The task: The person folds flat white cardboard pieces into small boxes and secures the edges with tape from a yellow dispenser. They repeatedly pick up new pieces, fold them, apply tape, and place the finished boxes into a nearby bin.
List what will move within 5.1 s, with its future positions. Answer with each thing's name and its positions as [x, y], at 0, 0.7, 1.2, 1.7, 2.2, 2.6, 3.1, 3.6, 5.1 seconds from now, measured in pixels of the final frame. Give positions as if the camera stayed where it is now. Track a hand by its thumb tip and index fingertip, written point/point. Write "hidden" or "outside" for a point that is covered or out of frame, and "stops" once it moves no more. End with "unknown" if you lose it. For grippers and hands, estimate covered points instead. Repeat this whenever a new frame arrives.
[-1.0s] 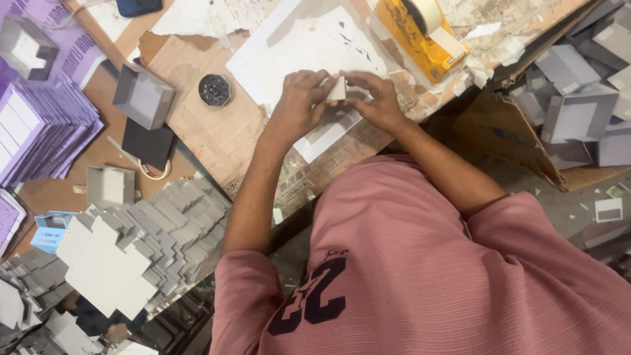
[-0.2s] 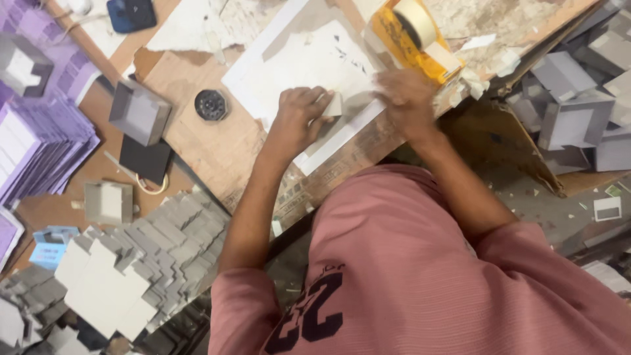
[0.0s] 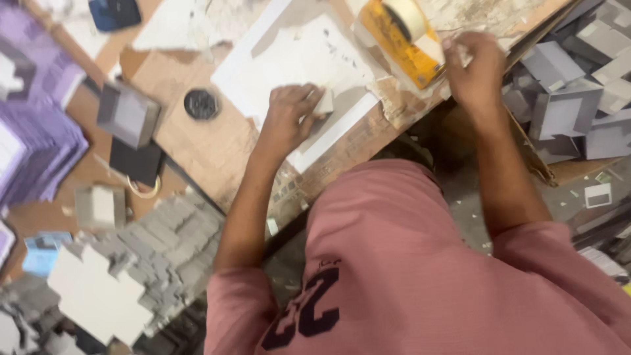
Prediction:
strip of cream tape: [431, 48] [454, 61] [482, 79] [459, 59] [411, 70] [372, 78] [323, 89] [319, 81] hidden
left hand: [320, 117]/[322, 91] [319, 119]/[319, 95] [322, 116]/[322, 92] [321, 114]/[322, 91] [322, 112]/[323, 88] [323, 112]/[318, 89] [321, 112]/[316, 91] [325, 111]/[311, 71] [335, 134]/[332, 100]
right hand: [440, 50]/[445, 42] [446, 63]/[468, 54] [484, 71]/[488, 74] [429, 59]/[434, 57] [487, 68]/[489, 73] [365, 88]/[364, 58] [331, 95]/[330, 26] [326, 90]/[312, 52] [360, 99]/[367, 66]

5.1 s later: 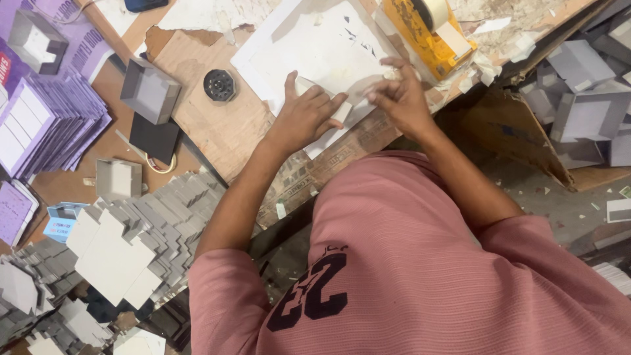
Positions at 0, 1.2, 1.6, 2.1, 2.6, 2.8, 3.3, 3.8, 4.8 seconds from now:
small grey-white cardboard box: [325, 103] [329, 104] [331, 103] [336, 91] [344, 85] [333, 86] [526, 55] [629, 92] hidden
left hand: [342, 127]/[343, 92] [344, 127]/[343, 87] [345, 125]/[344, 92] [341, 140]/[356, 126] [340, 124]/[321, 86] [311, 104]/[290, 74] [317, 119]/[318, 117] [322, 147]/[325, 147] [166, 207]/[167, 213]
right hand: [371, 94]/[382, 61] [345, 112]/[359, 102] [355, 109]/[350, 107] [356, 94]/[351, 72] [368, 84]/[365, 57] [370, 84]/[366, 60] [566, 72]/[551, 63] outside [549, 55]/[599, 48]

